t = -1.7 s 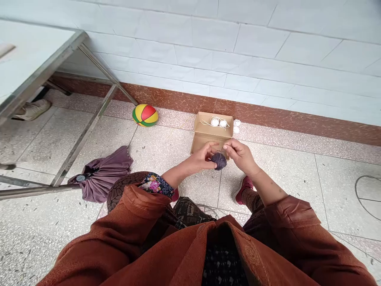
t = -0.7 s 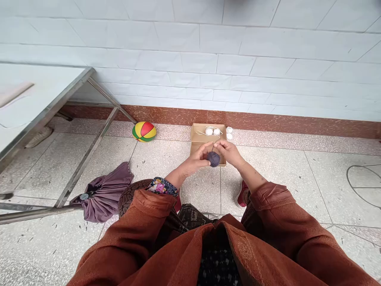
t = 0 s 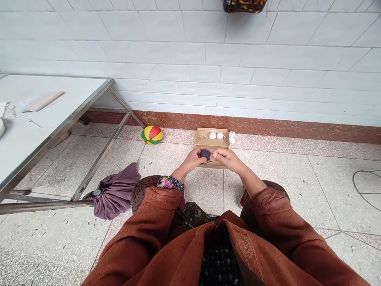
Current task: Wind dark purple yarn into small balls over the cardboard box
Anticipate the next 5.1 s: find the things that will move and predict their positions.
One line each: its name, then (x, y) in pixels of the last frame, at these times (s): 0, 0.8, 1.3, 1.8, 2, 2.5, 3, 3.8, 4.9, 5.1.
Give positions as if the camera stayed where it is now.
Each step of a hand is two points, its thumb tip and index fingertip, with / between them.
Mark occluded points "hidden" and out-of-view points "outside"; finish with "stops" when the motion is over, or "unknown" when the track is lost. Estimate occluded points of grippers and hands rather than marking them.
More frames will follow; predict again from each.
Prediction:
large dark purple yarn ball: (205, 155) (202, 162) (201, 158) (202, 147) (207, 149) (198, 130) (222, 143) (220, 144) (215, 139) (220, 143)
left hand: (207, 160)/(208, 149) (206, 167)/(204, 155) (202, 162)/(202, 151) (206, 152)/(203, 141) (207, 153)/(206, 137) (199, 131)/(198, 128) (222, 146)/(225, 132) (222, 145)/(223, 142) (218, 141)/(217, 137) (220, 145)/(221, 138)
right hand: (212, 155)/(211, 159) (209, 181)/(209, 184) (206, 158)/(207, 162) (205, 152)/(206, 156) (208, 137)/(209, 142) (207, 147)/(208, 151) (227, 132)/(227, 137) (221, 137)/(222, 140) (217, 140)/(217, 144) (222, 134)/(223, 139)

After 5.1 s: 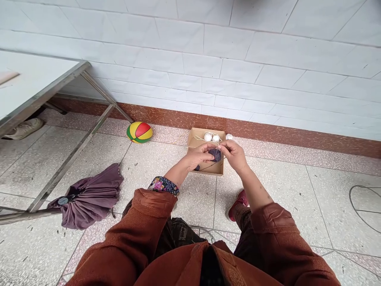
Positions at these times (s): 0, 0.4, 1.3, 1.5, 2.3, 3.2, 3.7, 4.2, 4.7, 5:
large dark purple yarn ball: (215, 155) (211, 148) (217, 159) (212, 149) (219, 162) (215, 161) (204, 146) (206, 148) (208, 151) (220, 165)
left hand: (215, 158)/(217, 148) (209, 151)/(212, 143) (216, 160)/(219, 152) (209, 151)/(216, 143) (216, 166)/(224, 146) (215, 166)/(219, 146) (206, 147)/(206, 142) unknown
right hand: (218, 145)/(219, 150) (216, 151)/(216, 155) (219, 148)/(219, 152) (219, 148)/(219, 153) (221, 147)/(221, 152) (219, 148)/(220, 153) (213, 156)/(214, 161) (218, 149)/(218, 153) (214, 155)/(215, 159) (218, 148)/(219, 153)

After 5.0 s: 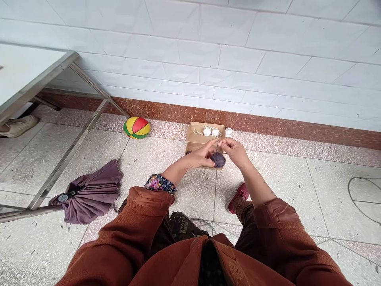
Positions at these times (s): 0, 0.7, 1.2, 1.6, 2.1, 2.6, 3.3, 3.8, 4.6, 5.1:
large dark purple yarn ball: (218, 160) (215, 154) (210, 144) (210, 149) (212, 144) (208, 149) (207, 141) (206, 147) (205, 141) (208, 149)
left hand: (216, 166)/(223, 141) (217, 161)/(217, 148) (209, 148)/(209, 142) (214, 155)/(213, 147) (210, 148)/(212, 141) (210, 155)/(210, 141) (206, 144)/(207, 137) (209, 152)/(210, 141) (204, 141)/(205, 138) (210, 151)/(211, 145)
right hand: (217, 143)/(218, 147) (216, 146)/(216, 149) (217, 149)/(218, 153) (213, 151)/(213, 154) (215, 147)/(217, 153) (220, 147)/(219, 151) (213, 149)/(214, 153) (213, 153)/(212, 156) (209, 156)/(207, 159) (214, 150)/(213, 153)

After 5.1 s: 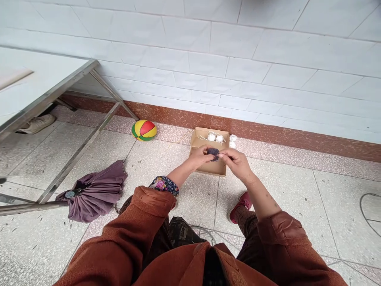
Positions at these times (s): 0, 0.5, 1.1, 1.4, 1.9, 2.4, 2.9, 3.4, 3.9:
large dark purple yarn ball: (213, 154) (217, 153) (211, 147) (215, 156) (213, 147) (211, 148) (217, 154) (207, 144) (222, 163)
left hand: (214, 157)/(215, 150) (213, 152)/(221, 145) (210, 147)/(211, 144) (217, 157)/(218, 149) (210, 147)/(216, 143) (212, 150)/(212, 143) (213, 154)/(221, 146) (208, 146)/(208, 139) (219, 165)/(226, 147)
right hand: (219, 155)/(217, 159) (221, 152)/(219, 156) (213, 163)/(210, 165) (219, 154)/(218, 157) (218, 154)/(217, 157) (212, 166)/(213, 170) (222, 149)/(223, 155) (208, 171)/(208, 176) (225, 149)/(225, 155)

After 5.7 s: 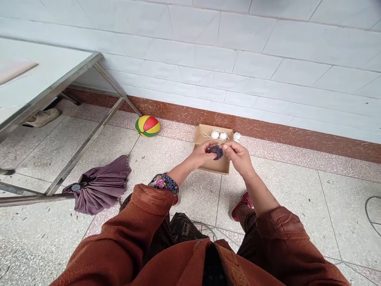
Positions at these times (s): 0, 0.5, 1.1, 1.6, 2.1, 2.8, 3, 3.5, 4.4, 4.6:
large dark purple yarn ball: (216, 153) (215, 146) (225, 173) (217, 148) (221, 158) (211, 140) (207, 141) (228, 163) (222, 166) (222, 155)
left hand: (218, 156)/(218, 145) (211, 144)/(219, 139) (224, 170)/(232, 154) (215, 150)/(219, 144) (222, 161)/(224, 145) (209, 141)/(210, 136) (208, 140)/(209, 136) (226, 164)/(232, 151) (220, 164)/(228, 151) (218, 155)/(225, 143)
right hand: (223, 146)/(219, 150) (219, 148)/(220, 154) (241, 137)/(238, 140) (219, 154)/(218, 157) (227, 150)/(225, 153) (213, 160)/(212, 162) (206, 172)/(207, 176) (232, 145)/(232, 151) (235, 139)/(231, 149) (229, 145)/(228, 154)

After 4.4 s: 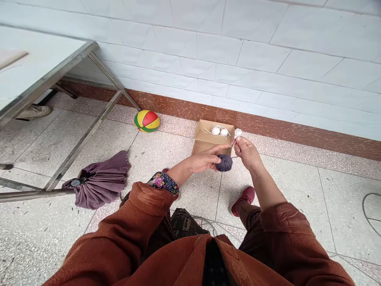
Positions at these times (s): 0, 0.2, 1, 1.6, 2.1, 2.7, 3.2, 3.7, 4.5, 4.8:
large dark purple yarn ball: (224, 163) (224, 152) (222, 154) (216, 143) (216, 144) (228, 156) (211, 140) (221, 154) (216, 143) (212, 144)
left hand: (222, 161)/(230, 147) (220, 152)/(228, 140) (224, 158)/(225, 144) (215, 145)/(218, 140) (217, 147)/(216, 140) (225, 160)/(233, 145) (211, 143)/(212, 136) (221, 159)/(224, 146) (215, 147)/(217, 140) (213, 146)/(214, 140)
right hand: (238, 135)/(233, 146) (231, 141)/(230, 151) (235, 145)/(232, 150) (219, 151)/(217, 154) (212, 166)/(213, 170) (229, 146)/(229, 152) (210, 164)/(212, 169) (240, 142)/(234, 147) (220, 153)/(219, 157) (215, 161)/(216, 165)

